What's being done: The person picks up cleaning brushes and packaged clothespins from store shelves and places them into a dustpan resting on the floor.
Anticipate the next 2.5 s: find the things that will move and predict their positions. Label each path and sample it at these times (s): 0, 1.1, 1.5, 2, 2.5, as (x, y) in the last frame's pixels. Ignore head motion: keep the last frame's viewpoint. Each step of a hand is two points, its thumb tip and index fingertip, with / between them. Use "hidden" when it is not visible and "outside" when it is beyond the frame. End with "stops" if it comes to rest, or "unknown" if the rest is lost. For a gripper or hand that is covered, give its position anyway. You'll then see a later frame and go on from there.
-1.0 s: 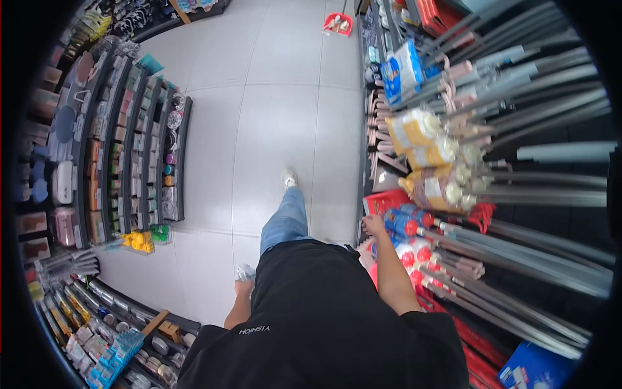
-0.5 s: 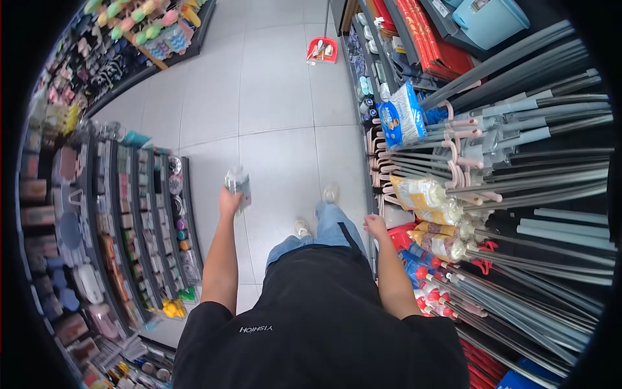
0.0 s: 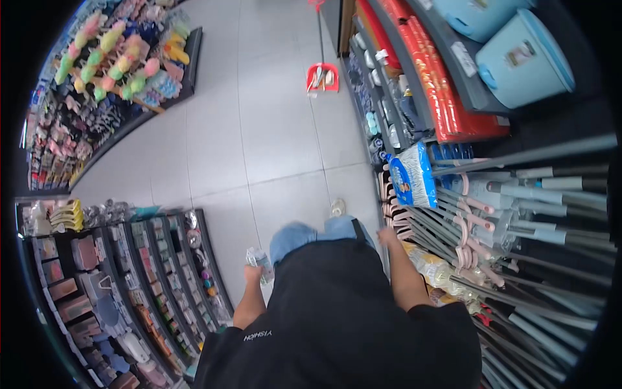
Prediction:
packaged clothespins in clear and white bags: (259, 265) (263, 52) (282, 45) (311, 71) (312, 70)
left hand: (262, 271)/(251, 270) (260, 49)/(261, 50) (274, 41)/(272, 47) (261, 84)/(251, 82) (256, 84)/(248, 84)
right hand: (375, 237)/(378, 238) (277, 59)/(286, 63) (284, 44)/(290, 50) (309, 70)/(319, 74) (309, 70)/(317, 71)

